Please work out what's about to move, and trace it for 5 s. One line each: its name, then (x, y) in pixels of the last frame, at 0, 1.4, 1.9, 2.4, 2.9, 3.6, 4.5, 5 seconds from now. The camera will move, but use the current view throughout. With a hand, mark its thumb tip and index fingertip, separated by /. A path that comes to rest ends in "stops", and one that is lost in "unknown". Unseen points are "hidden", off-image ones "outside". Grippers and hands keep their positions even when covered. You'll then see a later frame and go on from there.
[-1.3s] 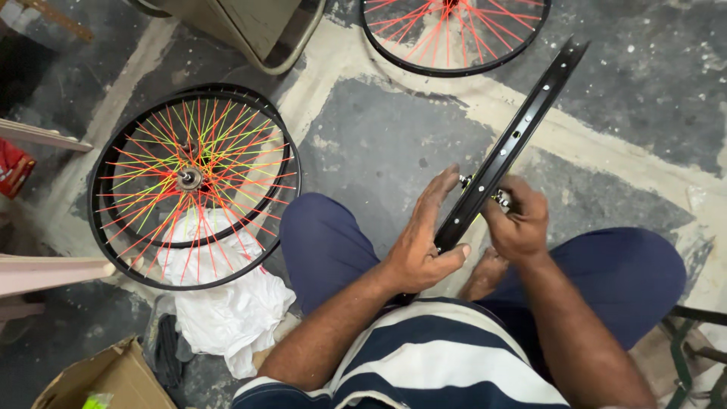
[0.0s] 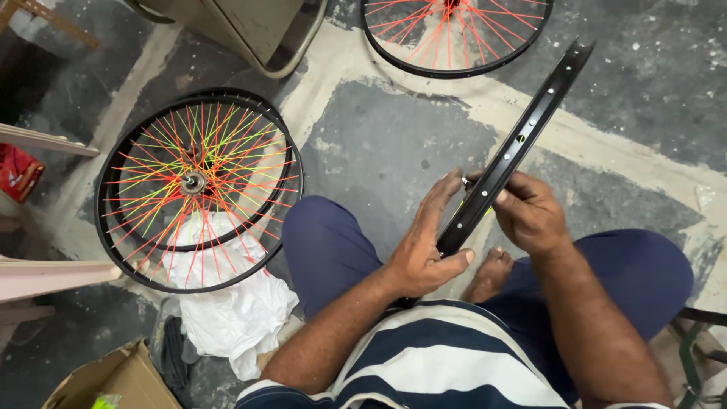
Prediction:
left hand: (467, 255)/(454, 180) (467, 253)/(450, 178) (466, 251)/(447, 174) (466, 253)/(451, 178) (469, 253)/(454, 176) (431, 265)/(427, 224) (464, 242)/(458, 188) (487, 232)/(473, 166)
right hand: (496, 194)/(479, 173) (492, 189)/(471, 179) (494, 199)/(482, 179) (500, 188)/(484, 179) (463, 191)/(493, 189) (550, 169)/(555, 161) (511, 154)/(490, 148) (499, 196)/(505, 181)

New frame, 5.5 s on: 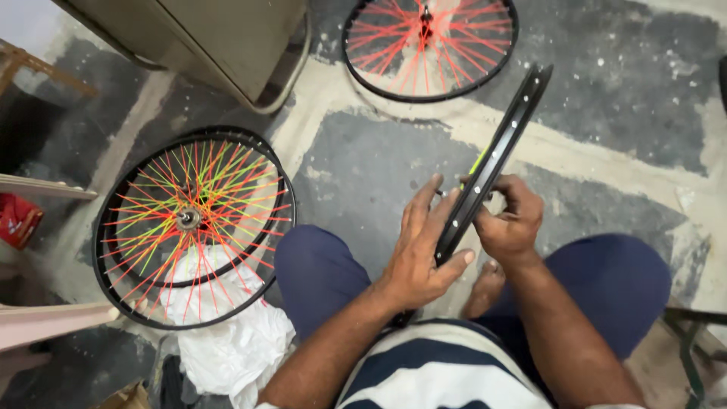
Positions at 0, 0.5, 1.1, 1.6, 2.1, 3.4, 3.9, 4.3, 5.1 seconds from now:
right hand: (470, 194)/(477, 182) (482, 211)/(459, 188) (496, 207)/(472, 179) (464, 201)/(458, 181) (466, 207)/(465, 180) (469, 214)/(464, 189) (473, 208)/(478, 190) (477, 206)/(468, 185) (485, 197)/(466, 172)

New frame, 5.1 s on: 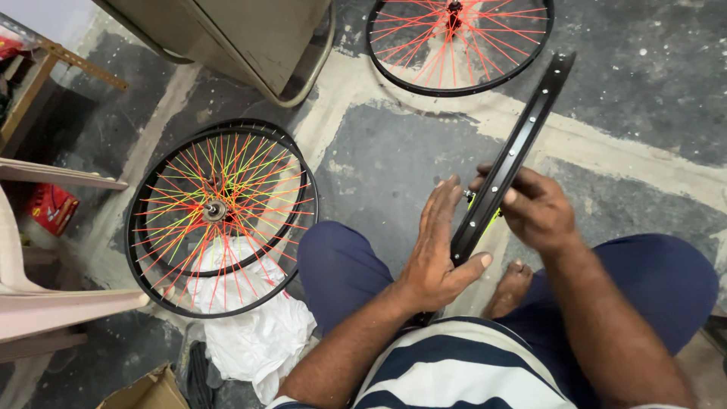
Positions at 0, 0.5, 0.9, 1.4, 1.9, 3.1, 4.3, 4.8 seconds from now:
small silver spoke wrench: hidden hidden hidden hidden hidden hidden (538, 165) (491, 205)
left hand: (485, 258)/(453, 187) (487, 260)/(455, 187) (489, 261)/(459, 188) (486, 255)/(456, 186) (485, 255)/(453, 185) (493, 263)/(467, 190) (476, 248)/(468, 190) (482, 252)/(456, 180)
right hand: (505, 195)/(486, 169) (499, 220)/(489, 173) (496, 209)/(490, 172) (506, 203)/(505, 188) (497, 203)/(504, 182) (482, 200)/(481, 183) (542, 179)/(547, 167) (496, 208)/(493, 196)

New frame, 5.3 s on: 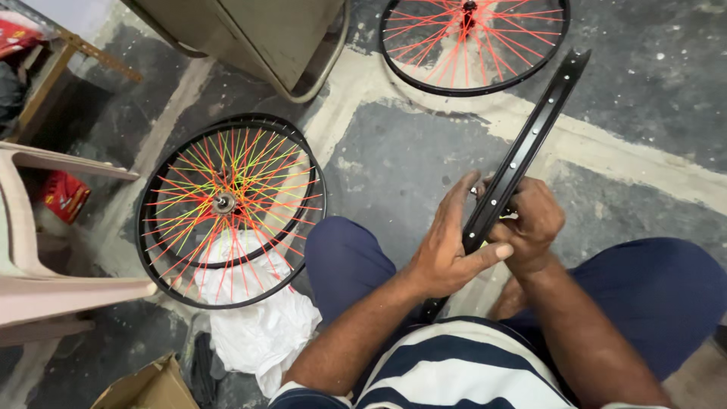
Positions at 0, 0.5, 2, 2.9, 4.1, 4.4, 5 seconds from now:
left hand: (504, 253)/(464, 177) (503, 257)/(458, 178) (500, 257)/(476, 185) (506, 250)/(484, 174) stops
right hand: (480, 197)/(493, 186) (475, 210)/(477, 194) (500, 230)/(483, 208) (499, 210)/(509, 194) (505, 207)/(499, 188) (504, 217)/(503, 184) (502, 214)/(487, 188)

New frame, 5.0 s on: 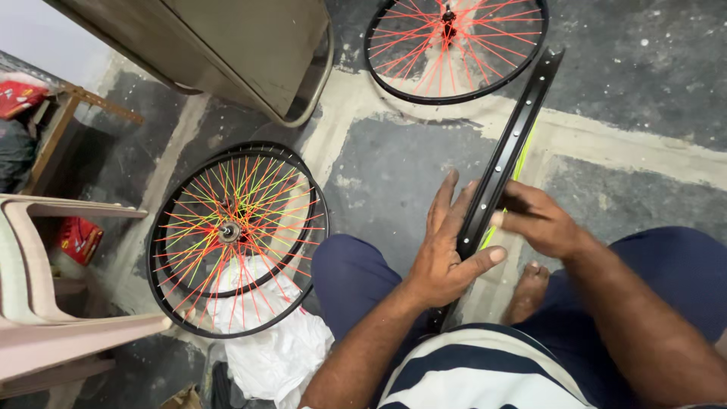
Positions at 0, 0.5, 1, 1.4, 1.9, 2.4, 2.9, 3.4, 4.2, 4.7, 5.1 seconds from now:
black bicycle wheel with neon yellow spokes: (485, 207) (485, 206) (483, 203) (483, 204) (495, 193) (489, 203) (484, 202) (478, 199) (484, 201) (481, 208) (479, 202)
small silver spoke wrench: (507, 205) (507, 204) (516, 194) (523, 187) (531, 177) hidden hidden hidden hidden hidden hidden
left hand: (501, 254)/(474, 183) (502, 254)/(471, 181) (500, 250)/(471, 179) (500, 253)/(473, 180) (478, 283)/(468, 228) (503, 245)/(465, 176) (500, 249)/(456, 176) (495, 248)/(446, 174) (502, 250)/(472, 179) (497, 255)/(466, 184) (499, 258)/(469, 186)
right hand: (495, 219)/(478, 194) (497, 211)/(492, 199) (488, 209)/(504, 197) (499, 211)/(479, 185) (505, 186)/(489, 184) (492, 211)/(484, 198) (477, 231)/(481, 212) (491, 220)/(466, 202) (483, 218)/(493, 201) (498, 233)/(479, 218) (484, 232)/(487, 211)

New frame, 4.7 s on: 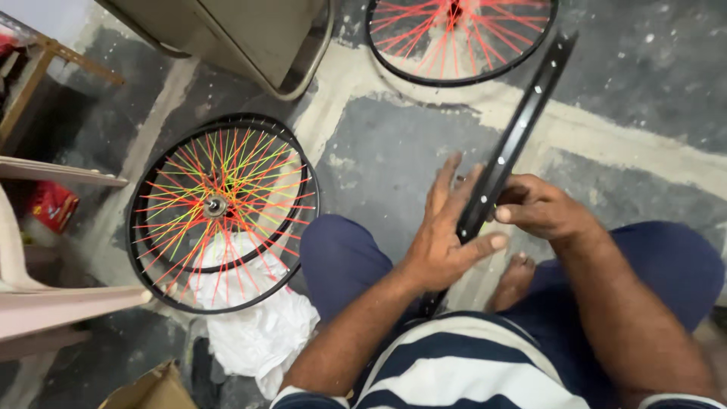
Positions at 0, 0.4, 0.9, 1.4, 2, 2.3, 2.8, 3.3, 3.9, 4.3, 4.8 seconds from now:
right hand: (501, 216)/(481, 200) (488, 214)/(492, 193) (487, 201)/(505, 185) (484, 215)/(471, 198) (493, 203)/(492, 186) (496, 215)/(484, 179) (501, 196)/(490, 175) (488, 199)/(495, 184) (486, 202)/(506, 195) (492, 214)/(478, 180) (501, 197)/(491, 186)

